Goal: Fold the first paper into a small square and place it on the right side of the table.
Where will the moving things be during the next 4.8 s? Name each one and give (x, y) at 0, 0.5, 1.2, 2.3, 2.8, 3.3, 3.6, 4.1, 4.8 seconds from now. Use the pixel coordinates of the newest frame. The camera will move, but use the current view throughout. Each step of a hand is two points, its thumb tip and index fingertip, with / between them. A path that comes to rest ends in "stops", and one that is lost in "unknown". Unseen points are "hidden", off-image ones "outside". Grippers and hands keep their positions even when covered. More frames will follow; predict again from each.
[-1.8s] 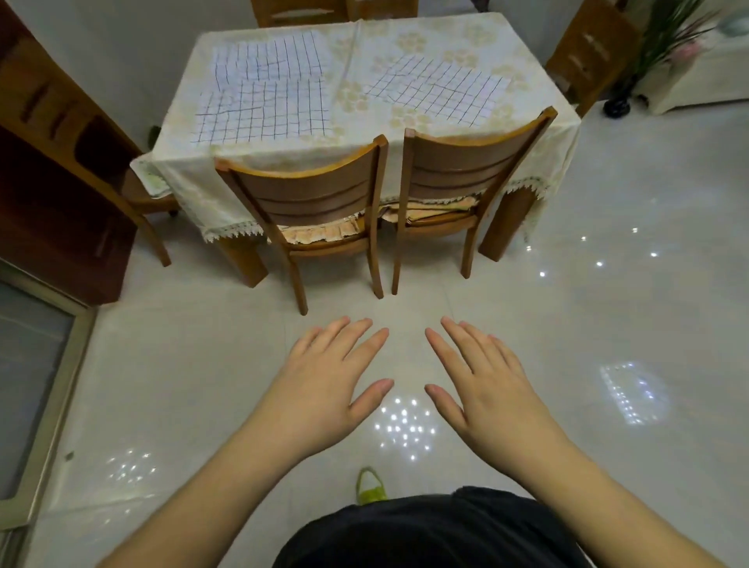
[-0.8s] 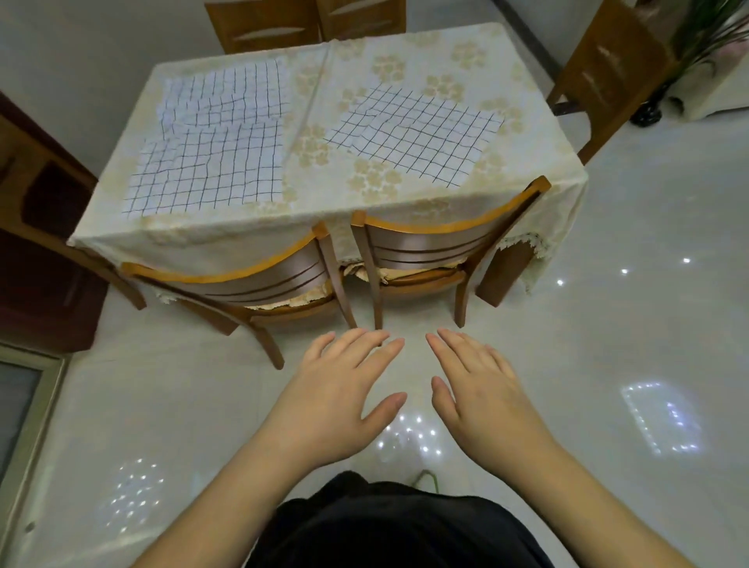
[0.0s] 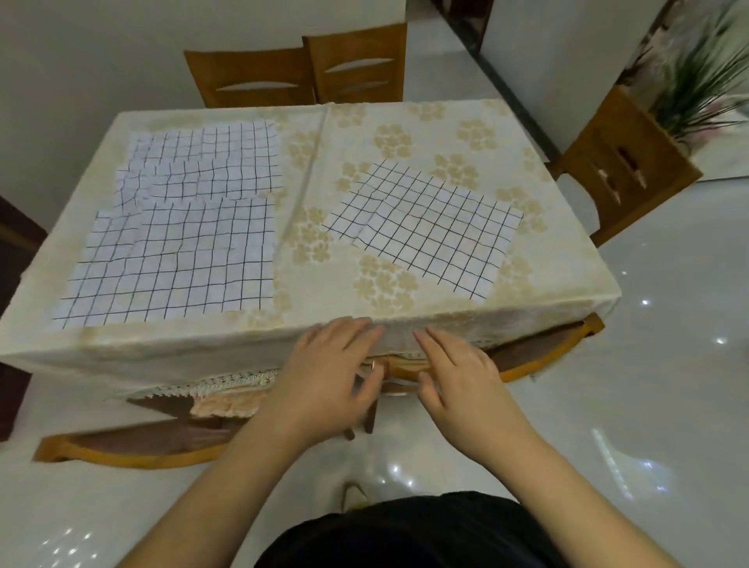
white grid-patterned paper: (424, 226) (424, 226) (431, 219) (414, 241) (402, 259) (395, 256) (396, 254) (393, 261) (379, 236)
left hand: (379, 368)/(378, 333) (412, 252)/(407, 234) (412, 252)/(398, 243) (377, 269)/(382, 261) (366, 263)/(364, 266) (354, 260)/(354, 255) (348, 250)/(337, 246) (330, 243)/(327, 240) (295, 184)/(298, 191)
right hand: (421, 375)/(416, 335) (443, 257)/(438, 235) (442, 251)/(432, 235) (443, 237)/(435, 237) (432, 215)/(441, 204) (428, 212)/(436, 208) (443, 208)/(440, 198) (459, 218)/(454, 214) (461, 185)/(459, 187)

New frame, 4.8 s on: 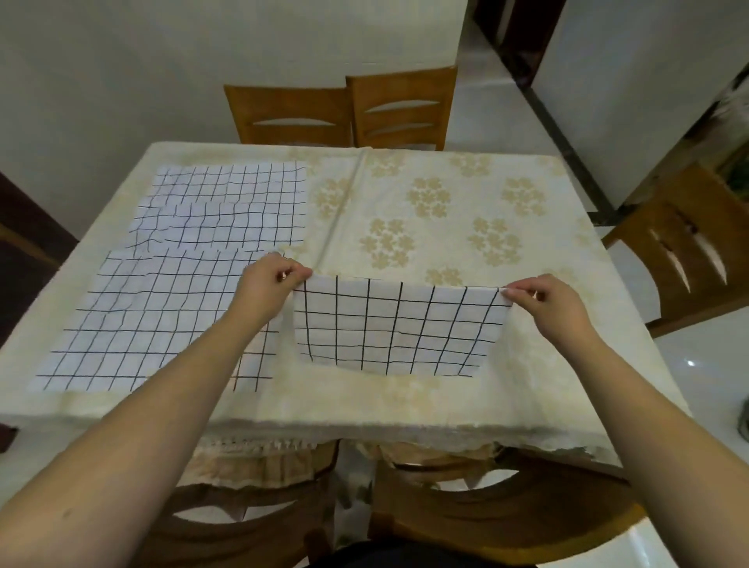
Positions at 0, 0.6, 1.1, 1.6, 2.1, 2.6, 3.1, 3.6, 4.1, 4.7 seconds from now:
white grid-patterned paper: (400, 323) (403, 284) (395, 346) (395, 349) (389, 354) (381, 363) (380, 368) (375, 362) (409, 328) (444, 313)
left hand: (307, 271)/(310, 278) (293, 257)/(306, 255) (315, 353)/(302, 338) (341, 373)/(339, 379) (361, 391)/(358, 392) (358, 393)/(347, 398) (351, 404)/(344, 406) (339, 387)/(328, 397) (350, 326)/(336, 316) (383, 316)/(380, 307)
right hand: (506, 290)/(502, 291) (522, 282)/(511, 280) (465, 399)/(457, 396) (465, 380)/(461, 380) (431, 325)/(425, 324) (403, 307)/(408, 313) (391, 316)/(403, 317) (395, 305)/(398, 311) (447, 266)/(447, 277) (503, 334)/(499, 336)

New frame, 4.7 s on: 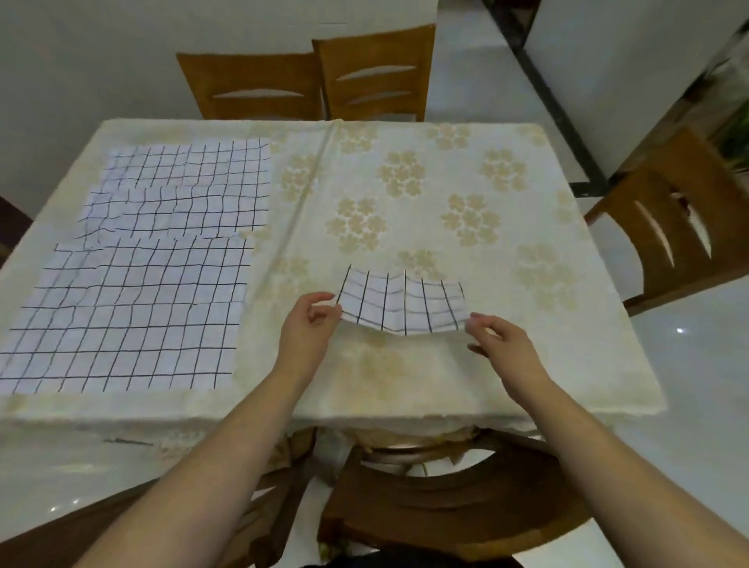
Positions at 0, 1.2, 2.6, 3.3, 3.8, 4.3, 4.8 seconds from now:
white grid-patterned paper: (404, 302) (382, 345) (397, 351) (393, 371) (373, 427) (433, 511) outside
left hand: (338, 308)/(335, 298) (337, 361)/(349, 382) (353, 361)/(350, 362) (351, 398)/(347, 383) (323, 409)/(312, 388) (363, 467)/(378, 474) outside
right hand: (467, 322)/(464, 324) (396, 299)/(404, 303) (432, 377)/(442, 374) (429, 371)/(447, 383) (421, 427)/(424, 443) (507, 535)/(485, 524) outside

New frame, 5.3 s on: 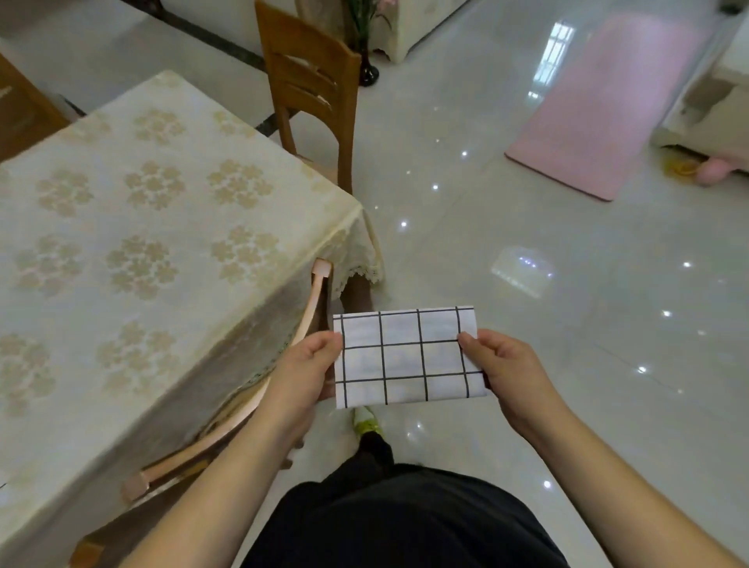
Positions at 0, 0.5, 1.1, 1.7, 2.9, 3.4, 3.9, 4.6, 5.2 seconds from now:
white grid-patterned paper: (407, 356) (416, 246) (477, 158) (475, 85) outside outside outside outside outside
left hand: (341, 337)/(358, 341) (362, 223)/(375, 230) (431, 136)/(439, 145) (439, 71)/(443, 79) outside outside outside outside outside
right hand: (461, 337)/(446, 344) (467, 222)/(457, 229) (517, 137)/(511, 149) (510, 78)/(501, 79) outside outside outside outside outside

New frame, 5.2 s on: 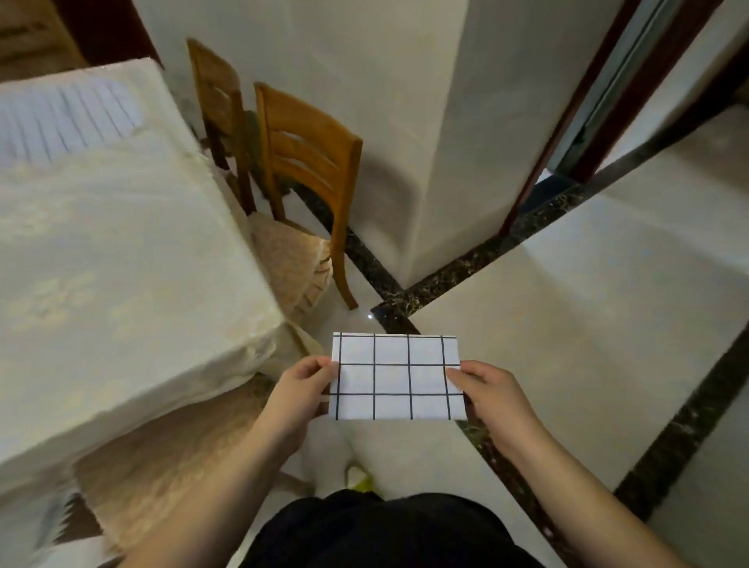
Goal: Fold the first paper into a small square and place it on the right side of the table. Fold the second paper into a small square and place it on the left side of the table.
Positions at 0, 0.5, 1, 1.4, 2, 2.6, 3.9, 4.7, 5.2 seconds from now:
white grid-patterned paper: (396, 377) (321, 304) (286, 258) (255, 270) (216, 276) (206, 266) (217, 284) stops
left hand: (337, 362)/(346, 370) (269, 313)/(277, 320) (254, 286)/(262, 286) (238, 307)/(239, 312) (213, 312)/(211, 315) (197, 296)/(192, 308) (193, 270)/(164, 296) (382, 455)/(355, 521) outside
right hand: (445, 370)/(442, 367) (360, 282)/(357, 282) (301, 231)/(298, 237) (257, 238)/(255, 242) (212, 249)/(211, 249) (189, 239)/(183, 244) (187, 263)/(154, 263) (325, 450)/(288, 472) outside

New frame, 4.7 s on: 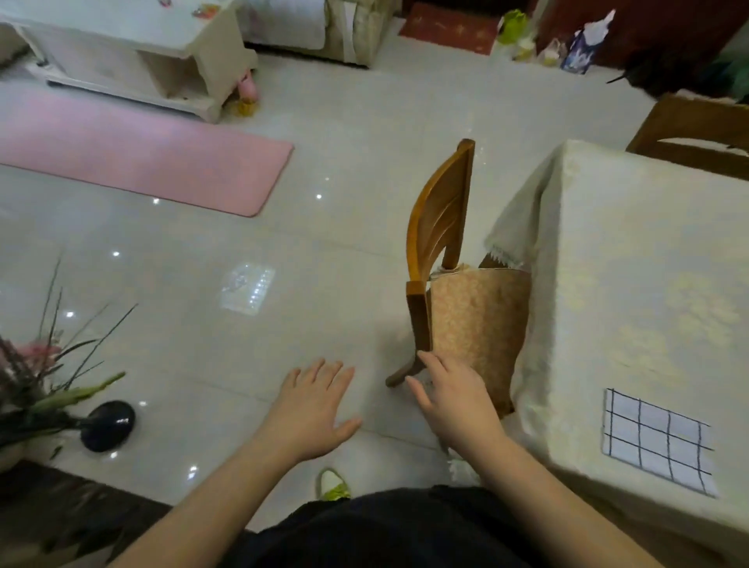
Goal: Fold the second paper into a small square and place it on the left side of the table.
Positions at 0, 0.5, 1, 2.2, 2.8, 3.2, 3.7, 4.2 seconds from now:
left hand: (364, 412)/(351, 360) (303, 327)/(301, 296) (292, 216)/(293, 205) (406, 59)/(410, 73) (473, 12)/(480, 29) (545, 14)/(551, 29) (644, 14)/(649, 28) (726, 10)/(730, 30)
right hand: (408, 374)/(418, 344) (331, 309)/(343, 283) (316, 216)/(328, 200) (420, 77)/(434, 83) (486, 16)/(494, 36) (553, 17)/(560, 38) (644, 33)/(657, 41) (722, 36)/(734, 47)

